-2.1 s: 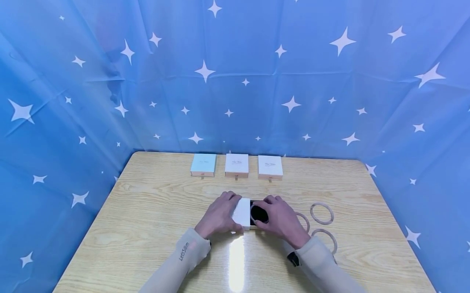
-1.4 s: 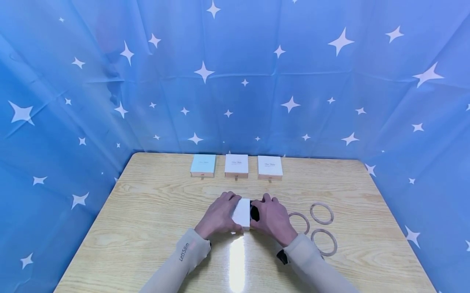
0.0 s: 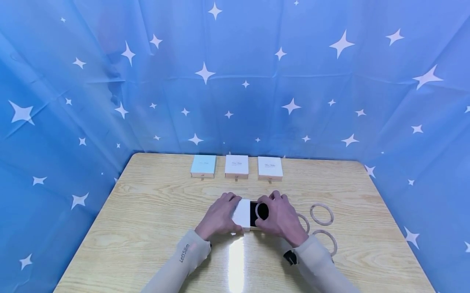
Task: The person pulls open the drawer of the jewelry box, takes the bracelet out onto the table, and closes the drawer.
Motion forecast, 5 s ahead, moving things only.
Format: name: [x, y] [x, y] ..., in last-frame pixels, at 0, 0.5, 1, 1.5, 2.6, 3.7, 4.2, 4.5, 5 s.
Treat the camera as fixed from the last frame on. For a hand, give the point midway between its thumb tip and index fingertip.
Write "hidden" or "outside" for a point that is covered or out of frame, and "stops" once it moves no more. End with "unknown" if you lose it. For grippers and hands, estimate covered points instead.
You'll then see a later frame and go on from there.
pale pink bangle bracelet: [266, 211] [284, 210] [312, 215] [337, 223] [348, 234] stops
right hand: [265, 212] [283, 209] [311, 211] [335, 219] [346, 227] [306, 205] [285, 217] [284, 219] [283, 222]

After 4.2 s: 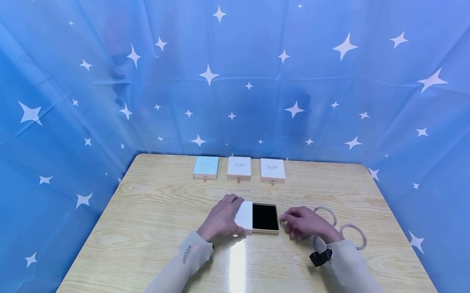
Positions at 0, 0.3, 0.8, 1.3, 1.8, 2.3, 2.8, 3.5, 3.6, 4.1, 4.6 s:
right hand: [288, 219] [286, 221] [285, 224] [284, 223] [278, 223] [274, 222] [268, 222] [259, 221] [260, 222] [261, 215] [259, 204]

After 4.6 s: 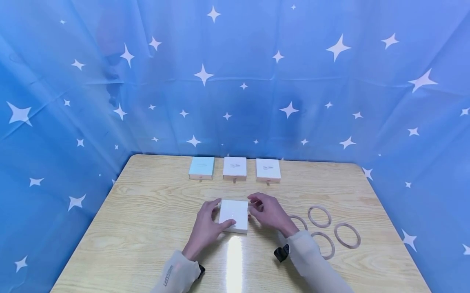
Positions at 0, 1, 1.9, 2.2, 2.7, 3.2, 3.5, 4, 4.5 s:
white jewelry box with drawer: [234, 216] [236, 214] [256, 203] [269, 200] [289, 195] [302, 186] [305, 180] [303, 172] [302, 172]
left hand: [234, 210] [231, 218] [249, 196] [261, 192] [283, 191] [301, 192] [302, 184] [302, 182] [302, 180]
right hand: [254, 204] [253, 206] [274, 205] [287, 202] [307, 198] [320, 191] [322, 185] [319, 178] [319, 178]

